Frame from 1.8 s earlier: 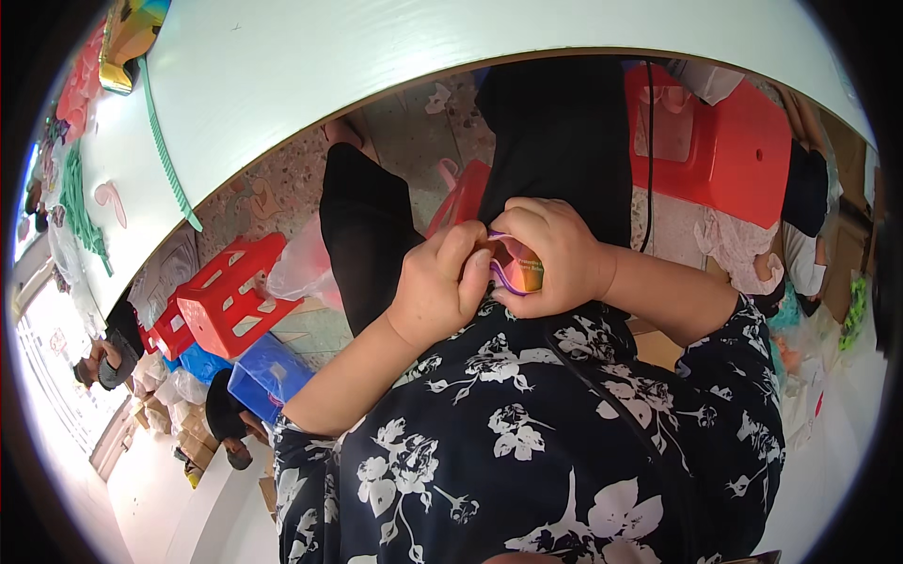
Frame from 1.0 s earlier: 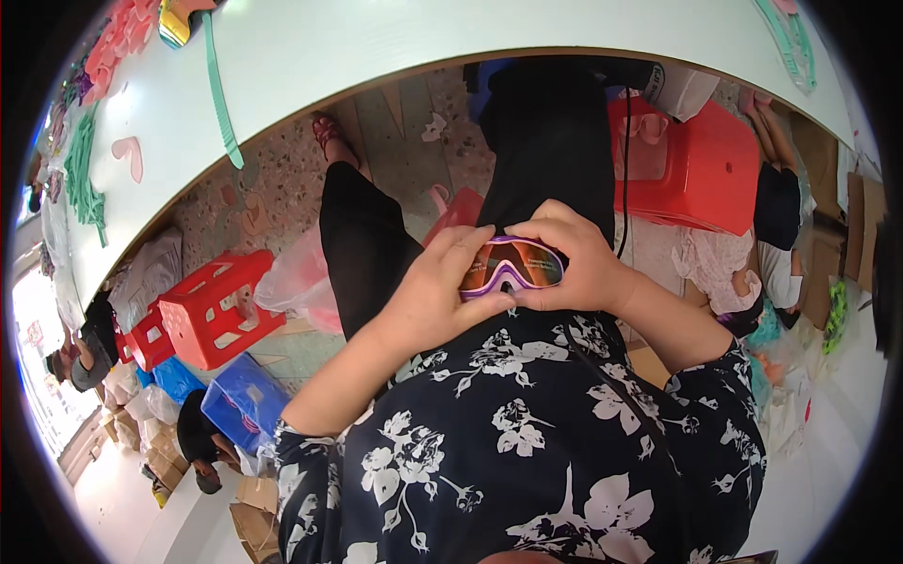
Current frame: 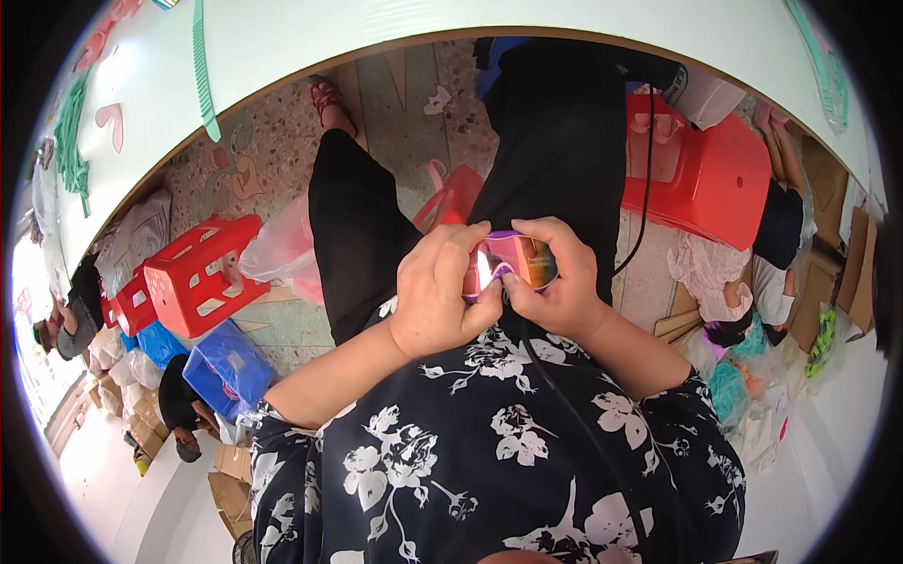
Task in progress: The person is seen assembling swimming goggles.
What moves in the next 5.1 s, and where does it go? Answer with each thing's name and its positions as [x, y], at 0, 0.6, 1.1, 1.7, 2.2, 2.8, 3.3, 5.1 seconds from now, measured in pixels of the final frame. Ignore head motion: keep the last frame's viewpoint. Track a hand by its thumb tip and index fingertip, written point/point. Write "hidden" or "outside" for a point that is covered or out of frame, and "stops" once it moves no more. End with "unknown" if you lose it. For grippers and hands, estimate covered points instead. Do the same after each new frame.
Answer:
assembled purple and pink swimming goggles: [504, 262] [488, 248] [517, 310] [820, 175] hidden hidden hidden hidden
left hand: [490, 282]/[486, 230] [479, 261]/[470, 207] [494, 329]/[501, 244] [446, 246]/[433, 191] [462, 223]/[455, 189] [475, 225]/[465, 191] [462, 229]/[452, 207] unknown
right hand: [507, 277]/[520, 228] [536, 241]/[530, 197] [463, 224]/[440, 215] [847, 166]/[854, 151] unknown

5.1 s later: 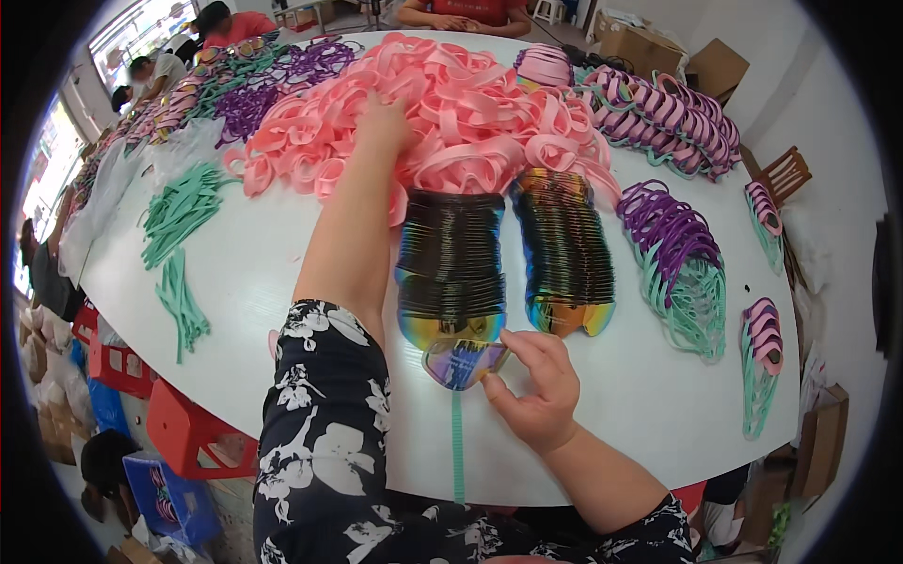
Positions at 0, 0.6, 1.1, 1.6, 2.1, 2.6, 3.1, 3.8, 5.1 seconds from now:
rainbow mirrored lens: [464, 362] [465, 341] [466, 332] [473, 314] [491, 298] [487, 323] [501, 545] [507, 528] [528, 527]
pink silicone goggle gasket: hidden hidden hidden hidden [266, 367] [293, 330] [383, 516] [486, 515] [516, 523]
small bunch of pink gaskets: [384, 120] [332, 38] [313, 249] [366, 382] stops
left hand: [411, 134]/[400, 96] [327, 58]/[311, 54] [340, 252]/[310, 208] [292, 222]/[281, 212] [366, 368]/[372, 343] [252, 324]/[243, 329] [361, 505]/[350, 503] [474, 507]/[483, 506] [502, 517]/[514, 504]
right hand: [487, 373]/[505, 335] [490, 359]/[507, 326] [485, 350]/[502, 318] [490, 337]/[506, 308] [505, 322]/[521, 293] [505, 346]/[526, 318] [510, 554]/[518, 534] [520, 539]/[532, 520] [537, 532]/[553, 514]

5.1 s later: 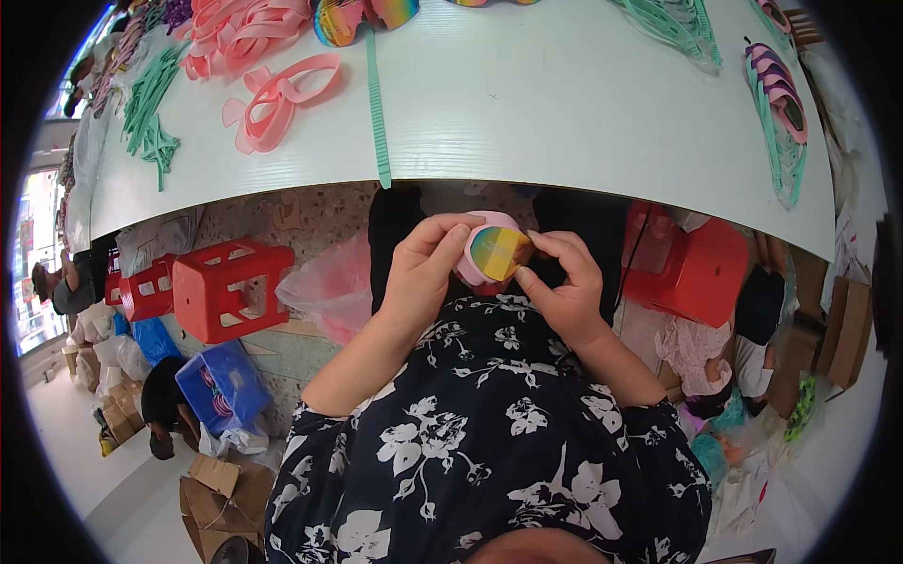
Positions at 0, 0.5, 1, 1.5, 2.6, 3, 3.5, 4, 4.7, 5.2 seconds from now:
rainbow mirrored lens: [502, 254] [496, 257] [497, 265] [496, 271] [496, 288] [485, 272] [485, 273] [471, 270] [550, 266] [619, 304]
pink silicone goggle gasket: [484, 245] [474, 253] [479, 262] [483, 266] [492, 286] [483, 282] [483, 281] [468, 274] [548, 274] [619, 312]
left hand: [460, 231]/[478, 218] [488, 285]/[483, 225] [499, 298]/[494, 234] [499, 308]/[499, 238] [488, 330]/[494, 261] [481, 305]/[480, 246] [480, 305]/[479, 244] [468, 292]/[464, 236] [551, 280]/[535, 209] [611, 317]/[630, 269]
right hand: [522, 270]/[534, 235] [514, 277]/[522, 242] [514, 288]/[520, 253] [514, 288]/[522, 256] [527, 280]/[516, 264] [510, 295]/[509, 255] [507, 313]/[508, 254] [496, 312]/[506, 255] [546, 313]/[564, 263] [601, 339]/[623, 295]

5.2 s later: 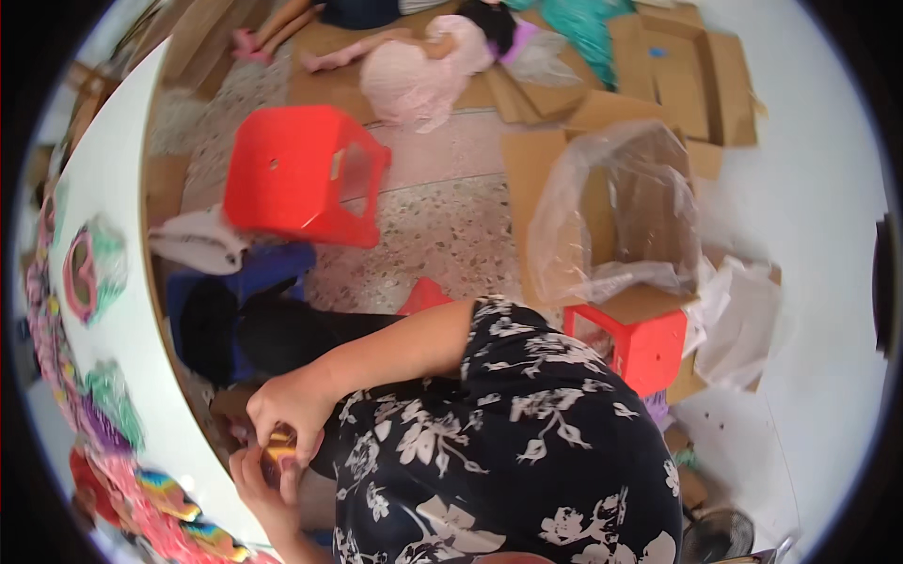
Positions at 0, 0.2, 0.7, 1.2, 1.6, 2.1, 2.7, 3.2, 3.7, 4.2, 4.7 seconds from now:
rainbow mirrored lens: [281, 450] [295, 443] [313, 459] [326, 467] [320, 477] [310, 476] [301, 464] [299, 465] [303, 450] stops
pink silicone goggle gasket: [282, 458] [298, 451] [317, 462] [331, 468] [325, 477] [315, 475] [306, 462] [304, 463] [309, 450] stops
left hand: [290, 460]/[256, 446] [306, 453]/[277, 444] [326, 469]/[305, 470] [334, 477]/[319, 479] [330, 487]/[312, 488] [322, 485]/[308, 486] [318, 469]/[302, 477] [315, 463]/[304, 472] [314, 456]/[301, 467] [322, 448]/[299, 463] [322, 450]/[299, 465]
right hand: [309, 461]/[274, 448] [325, 452]/[282, 440] [313, 459]/[303, 456] [298, 456]/[314, 456] [289, 456]/[305, 455] [288, 448]/[294, 455] [292, 450]/[284, 444] [308, 464]/[288, 444] [299, 428]/[304, 428] [310, 451]/[300, 444] [312, 458]/[300, 446]

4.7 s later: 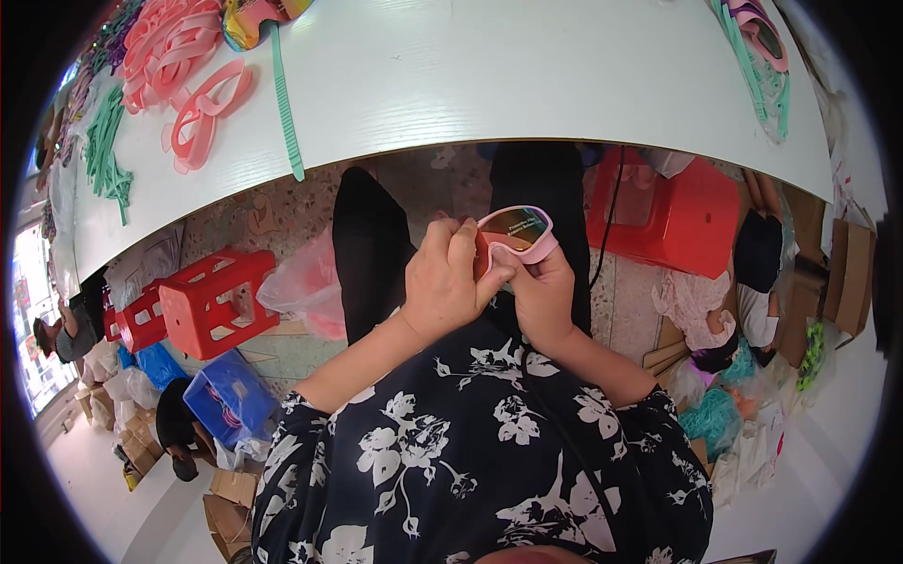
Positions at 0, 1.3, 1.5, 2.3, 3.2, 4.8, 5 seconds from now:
rainbow mirrored lens: [504, 233] [500, 258] [498, 254] [511, 225] [497, 235] [501, 255] [516, 257]
pink silicone goggle gasket: [508, 245] [497, 262] [494, 256] [497, 236] [484, 238] [475, 259] [496, 260]
purple goggle frame with green strap: hidden hidden hidden hidden hidden [560, 254] [516, 274]
left hand: [504, 266]/[473, 219] [488, 260]/[484, 232] [486, 253]/[483, 229] [409, 196]/[417, 193] [504, 257]/[501, 240] [513, 274]/[525, 246] [523, 283]/[534, 257]
right hand: [497, 252]/[505, 229] [498, 271]/[509, 236] [490, 271]/[508, 236] [514, 257]/[533, 225] [482, 259]/[495, 214] [627, 266]/[632, 241] [549, 279]/[557, 250]

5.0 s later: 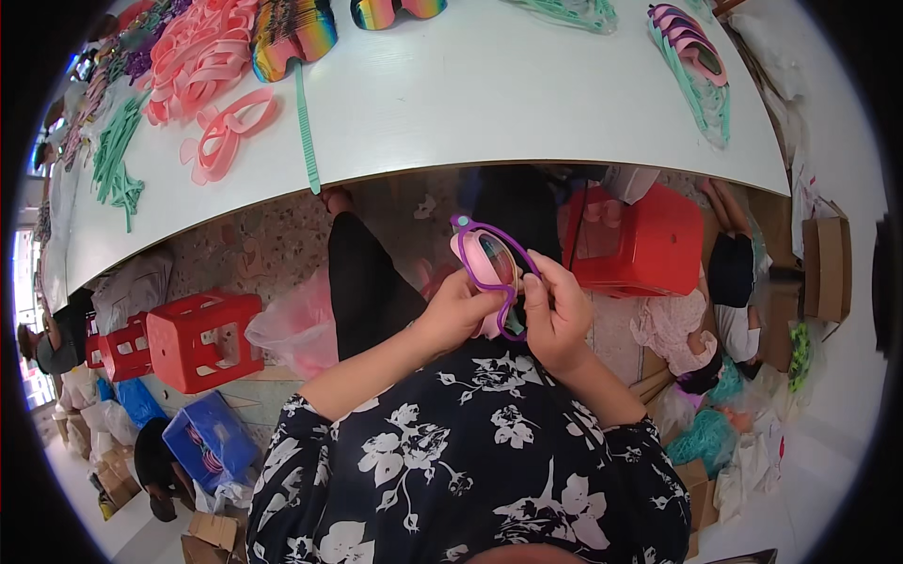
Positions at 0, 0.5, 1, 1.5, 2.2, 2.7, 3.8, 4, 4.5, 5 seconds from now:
rainbow mirrored lens: [498, 271] [495, 276] [466, 234] [518, 279] [522, 280] [523, 283] [523, 283] [527, 284] [520, 281] [520, 280]
pink silicone goggle gasket: [481, 275] [475, 281] [452, 242] [509, 266] [518, 278] stops
purple goggle frame with green strap: [499, 279] [489, 285] [466, 242] [523, 282] stops
left hand: [506, 292]/[514, 272] [505, 297]/[507, 274] [474, 242]/[482, 229] [501, 275]/[486, 232] [527, 275]/[522, 244] [529, 289]/[526, 253] [512, 263]/[511, 265] [519, 263]/[518, 265] [506, 296]/[497, 284] [508, 287]/[494, 280]
right hand: [529, 281]/[533, 256] [520, 278]/[520, 260] [494, 272]/[483, 271] [535, 256]/[530, 242] [537, 285]/[542, 271] [541, 281]/[538, 262] [543, 268]/[538, 263] [547, 262]/[545, 265] [529, 290]/[543, 272] [527, 289]/[545, 265]

